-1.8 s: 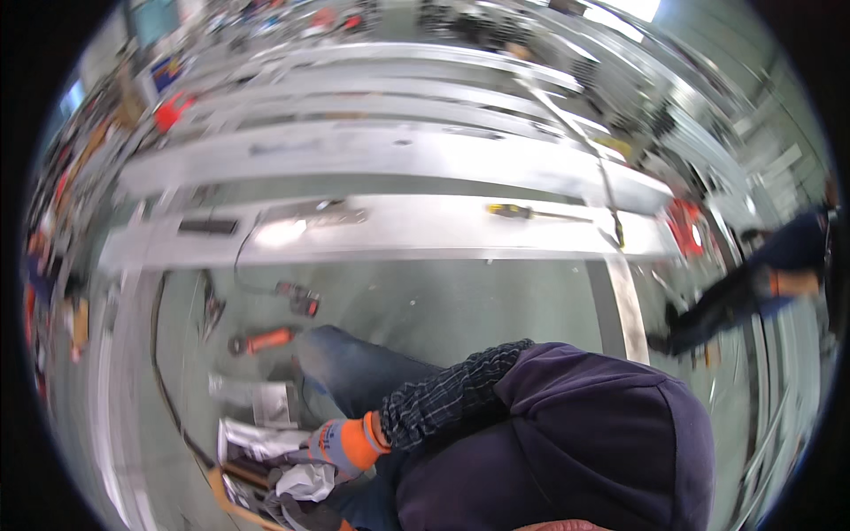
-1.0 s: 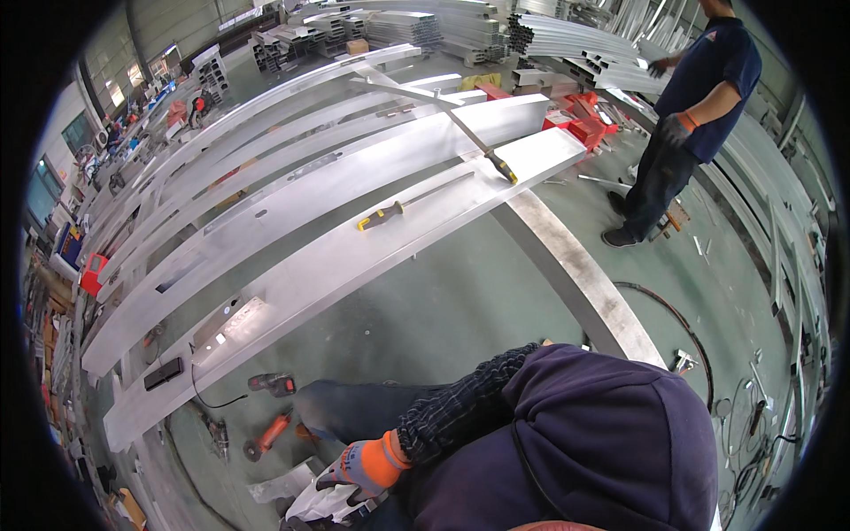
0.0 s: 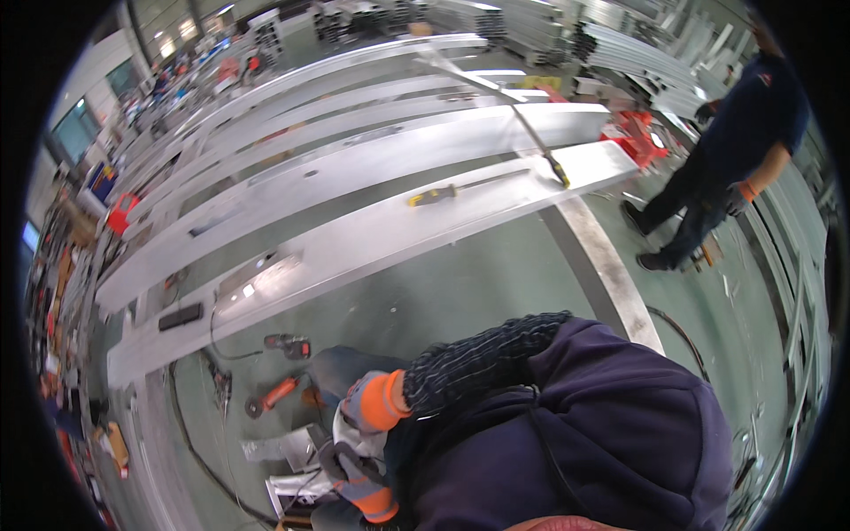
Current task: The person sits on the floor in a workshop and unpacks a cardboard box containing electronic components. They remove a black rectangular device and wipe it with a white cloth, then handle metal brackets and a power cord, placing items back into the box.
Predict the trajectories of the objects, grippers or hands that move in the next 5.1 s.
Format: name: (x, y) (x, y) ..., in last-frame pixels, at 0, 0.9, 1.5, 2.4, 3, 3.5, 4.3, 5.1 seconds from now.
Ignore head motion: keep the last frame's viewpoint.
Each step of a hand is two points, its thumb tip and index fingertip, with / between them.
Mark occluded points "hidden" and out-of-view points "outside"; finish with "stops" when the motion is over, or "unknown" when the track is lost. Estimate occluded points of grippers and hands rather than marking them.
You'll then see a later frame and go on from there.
white-wrapped lock handle part: (353, 435) (376, 423) (370, 407) (350, 444) (342, 432) (343, 435) (332, 441) (279, 384)
left hand: (359, 453)/(338, 447) (364, 439)/(349, 427) (373, 415)/(357, 411) (346, 456)/(322, 445) (346, 446)/(317, 434) (347, 446)/(318, 429) (320, 458)/(294, 443) (252, 409)/(230, 386)
right hand: (365, 433)/(361, 423) (395, 427)/(401, 410) (404, 404)/(397, 395) (387, 445)/(384, 440) (376, 430)/(368, 420) (351, 422)/(346, 417) (354, 428)/(347, 420) (277, 391)/(260, 383)

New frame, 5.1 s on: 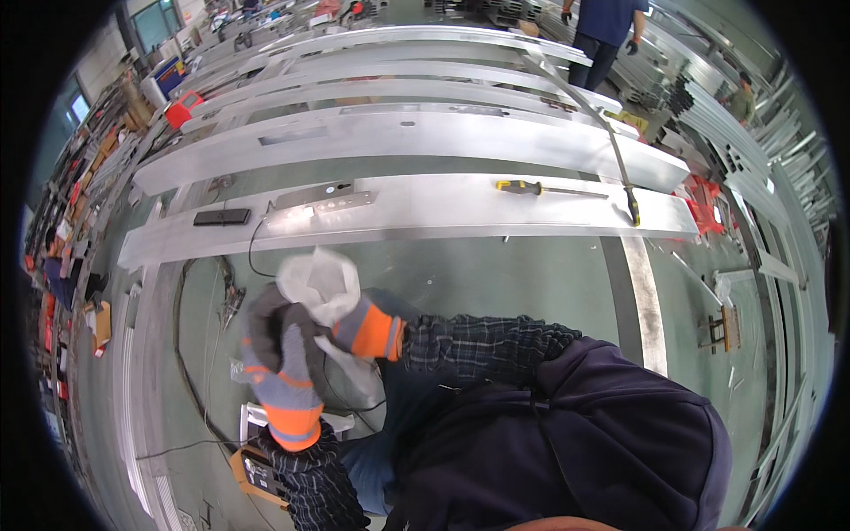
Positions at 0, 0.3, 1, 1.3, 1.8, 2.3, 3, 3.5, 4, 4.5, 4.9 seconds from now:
white-wrapped lock handle part: (325, 312) (309, 256) (332, 352) (315, 375) (259, 442) (254, 473) (307, 512) (310, 490) (310, 482) (298, 486) (307, 485)
left hand: (294, 328)/(276, 297) (336, 365)/(296, 334) (268, 370)/(276, 347) (275, 404)/(275, 392) (267, 461)/(266, 456) (258, 478)/(255, 477) (311, 511)/(310, 522) (311, 498)/(309, 500) (307, 492)/(312, 501) (313, 495)/(309, 499) (327, 490)/(327, 492)
right hand: (315, 319)/(300, 306) (276, 288)/(271, 279) (325, 343)/(309, 328) (342, 402)/(327, 401) (278, 447)/(270, 441) (274, 472)/(269, 468) (304, 438)/(293, 440) (310, 451)/(302, 451) stops

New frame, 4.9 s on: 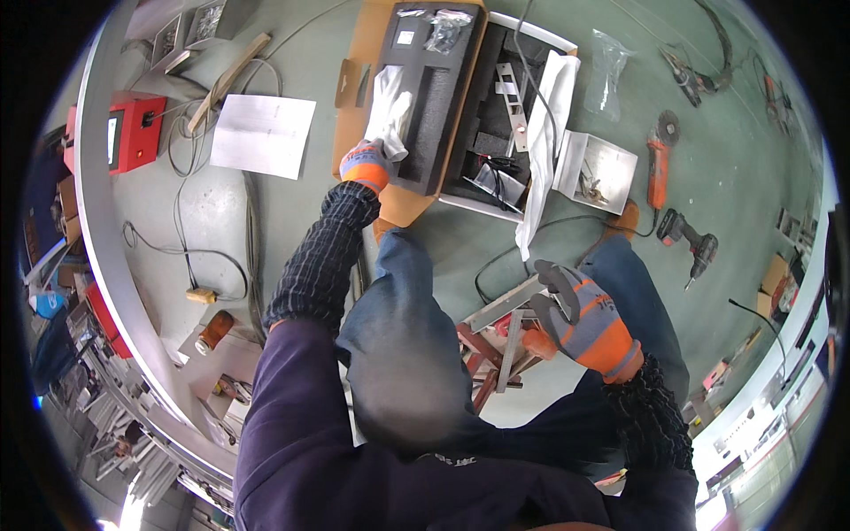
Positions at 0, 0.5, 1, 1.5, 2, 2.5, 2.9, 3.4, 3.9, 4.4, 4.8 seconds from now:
white cloth sleeve: (546, 146) (546, 146) (529, 176) (457, 166) (492, 159) (497, 148) (526, 242) (652, 495) (630, 456) (596, 472) (628, 476)
black rectangular lock panel with cable: (815, 303) (815, 303) (815, 303) (815, 303) (815, 303) (814, 266) hidden (749, 498) (730, 506) (732, 523) (722, 519)
left hand: (387, 156)/(379, 149) (470, 152)/(450, 129) (528, 150)/(516, 159) (364, 208)/(354, 170) (419, 162)/(408, 91) (446, 143)/(454, 93) (523, 189)/(512, 94) (665, 508)/(701, 478) (656, 468)/(670, 452) (612, 485)/(619, 466) (630, 483)/(641, 472)
right hand: (542, 305)/(545, 268) (545, 310)/(551, 270) (588, 294)/(597, 258) (533, 236)/(542, 229) (775, 269)/(786, 261) (805, 281)/(807, 293) unknown

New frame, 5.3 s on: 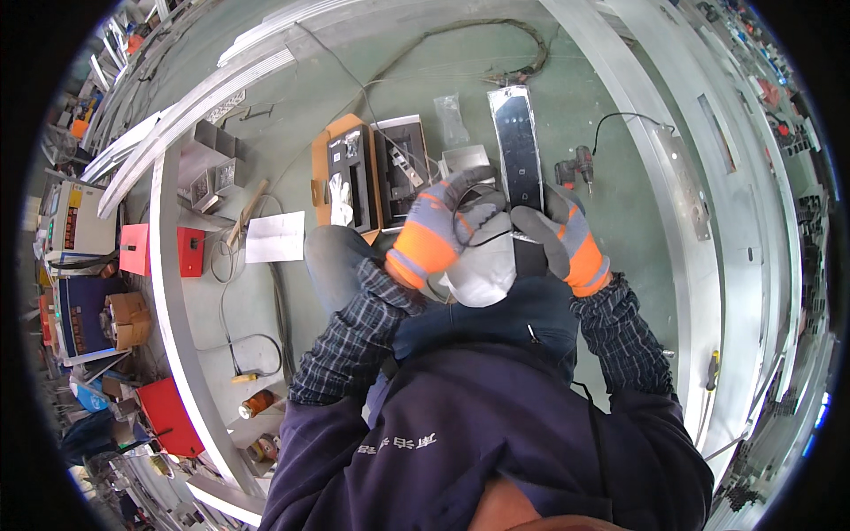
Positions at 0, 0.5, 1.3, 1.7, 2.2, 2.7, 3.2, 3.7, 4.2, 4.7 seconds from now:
white cloth sleeve: (481, 265) (460, 208) (463, 211) (483, 223) (496, 266) (477, 247) (471, 213) (502, 232) (508, 238) (520, 238)
black rectangular lock panel with cable: (519, 173) (566, 174) (544, 176) (592, 175) (555, 197) (544, 207) (533, 246) (570, 287) (581, 297) (580, 293)
left hand: (492, 205)/(492, 180) (422, 218)/(418, 174) (438, 203)/(429, 170) (484, 233)/(463, 207) (495, 247)/(505, 249) (447, 222)/(456, 223) (468, 241)/(471, 230) (518, 263)/(520, 260) (524, 274)/(525, 267) (519, 299)/(523, 280)
right hand: (521, 213)/(515, 199) (557, 199)/(536, 181) (534, 239)/(514, 204) (578, 230)/(553, 193) (548, 252)/(527, 224) (541, 268)/(521, 241) (551, 305)/(542, 285) (584, 329)/(580, 312) (592, 330)/(592, 324) (584, 299)/(568, 300)

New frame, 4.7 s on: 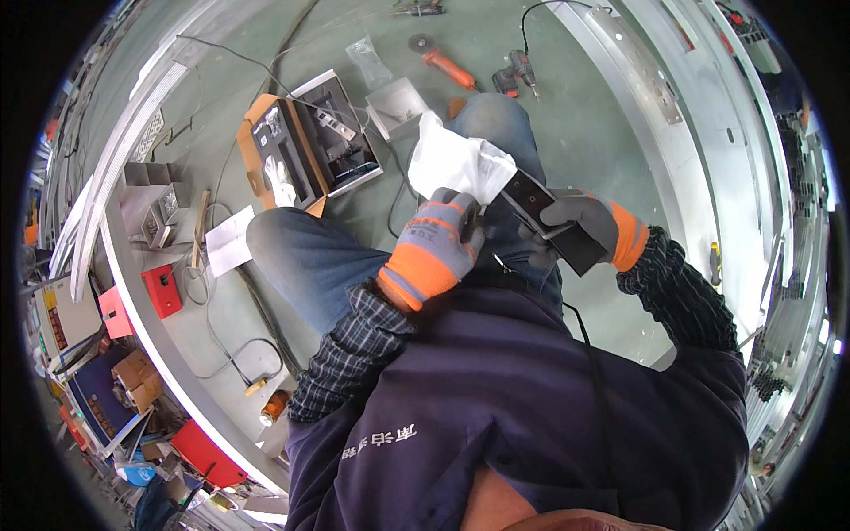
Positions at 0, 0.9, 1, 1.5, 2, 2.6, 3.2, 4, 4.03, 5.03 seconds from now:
white cloth sleeve: (457, 162) (449, 167) (456, 163) (430, 175) (434, 169) (396, 204) (387, 205) (427, 180) (424, 176) (393, 203)
black rectangular lock panel with cable: (538, 210) (507, 229) (506, 225) (497, 224) (493, 215) (486, 224) (474, 220) (440, 220) (437, 218) hidden
left hand: (475, 230)/(474, 207) (420, 164)/(428, 160) (434, 166)/(438, 161) (460, 189)/(463, 174) (453, 192)/(453, 187) (455, 197)/(455, 187) (455, 192)/(452, 182) (419, 184)/(421, 178) (417, 185)/(420, 179) (362, 170)/(363, 160)
right hand: (549, 213)/(532, 218) (524, 254)/(515, 250) (523, 250)/(511, 245) (514, 235)/(500, 237) (497, 222)/(486, 225) (494, 211)/(473, 208) (488, 223)/(474, 207) (436, 196)/(427, 199) (434, 193)/(425, 195) (433, 196)/(427, 151)

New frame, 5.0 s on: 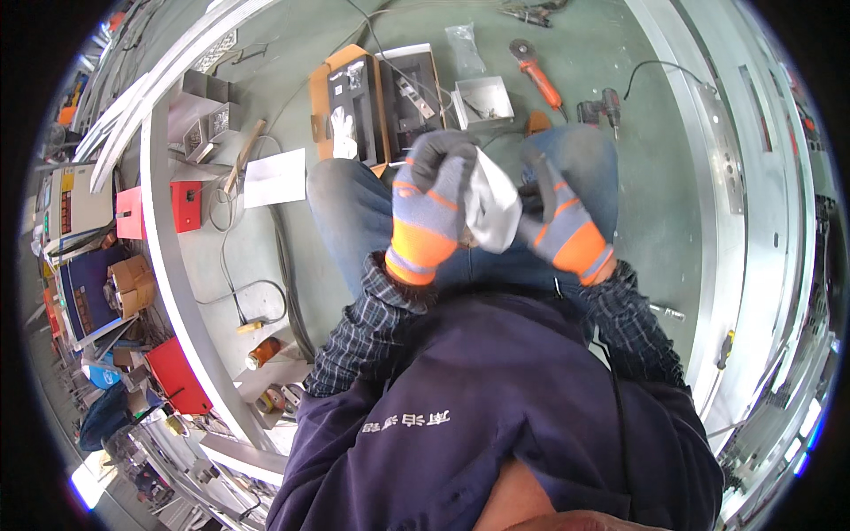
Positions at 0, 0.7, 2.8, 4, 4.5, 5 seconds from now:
white cloth sleeve: (490, 202) (551, 128) (350, 124) (369, 128) (370, 132) (372, 137)
left hand: (470, 159)/(474, 150) (522, 242)/(523, 180) (342, 116)/(347, 115) (371, 140)/(362, 130) (373, 159)/(371, 150) (380, 164)/(378, 163)
right hand: (517, 206)/(524, 162) (525, 145)/(523, 101) (367, 152)/(353, 130) (436, 118)/(422, 100) (449, 120)/(436, 105) (439, 116)/(422, 99)

